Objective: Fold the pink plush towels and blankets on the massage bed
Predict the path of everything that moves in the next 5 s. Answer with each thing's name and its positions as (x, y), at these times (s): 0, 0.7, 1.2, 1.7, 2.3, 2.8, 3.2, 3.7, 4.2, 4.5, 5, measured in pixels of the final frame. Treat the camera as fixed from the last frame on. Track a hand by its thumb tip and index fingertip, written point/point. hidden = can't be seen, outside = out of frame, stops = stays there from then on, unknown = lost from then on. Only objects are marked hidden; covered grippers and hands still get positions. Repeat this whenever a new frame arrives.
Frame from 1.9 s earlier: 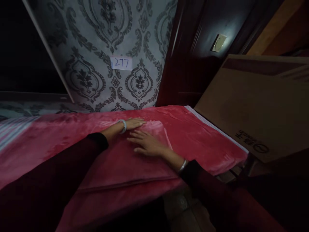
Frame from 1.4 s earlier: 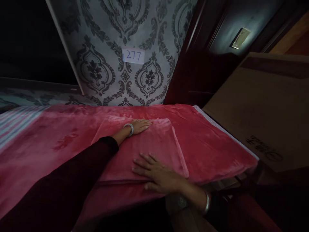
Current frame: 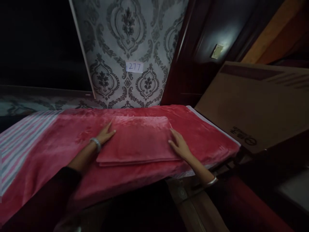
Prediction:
folded pink plush towel: (139, 139) (140, 138) (140, 119) (142, 149) stops
left hand: (117, 130)/(115, 121) (106, 161)/(108, 146) (94, 116)/(93, 112) unknown
right hand: (166, 142)/(167, 130) (178, 159)/(174, 144) (195, 120)/(192, 115) (173, 108)/(172, 106) (151, 129)/(152, 124) (152, 128)/(153, 123) (154, 132)/(155, 125) (158, 143)/(159, 135) (165, 145)/(163, 137) (157, 149)/(155, 141) (157, 149)/(155, 141)

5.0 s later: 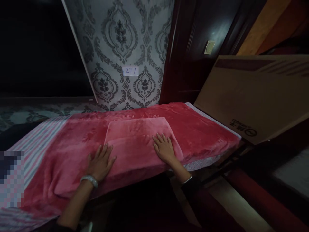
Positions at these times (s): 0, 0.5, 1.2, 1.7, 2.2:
left hand: (112, 157)/(111, 147) (142, 127)/(140, 120) (130, 127)/(126, 123) (127, 132)/(125, 125) (133, 138)/(132, 130)
right hand: (154, 145)/(153, 137) (149, 125)/(148, 119) (148, 127)/(147, 122) (141, 132)/(140, 125) (150, 164)/(144, 152)

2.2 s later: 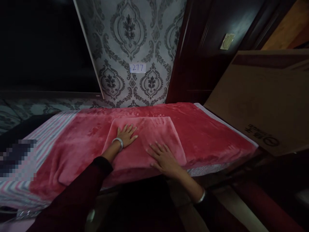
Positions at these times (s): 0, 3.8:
folded pink plush towel: (144, 142) (153, 150)
right hand: (150, 164)/(145, 150) (193, 150)/(191, 147)

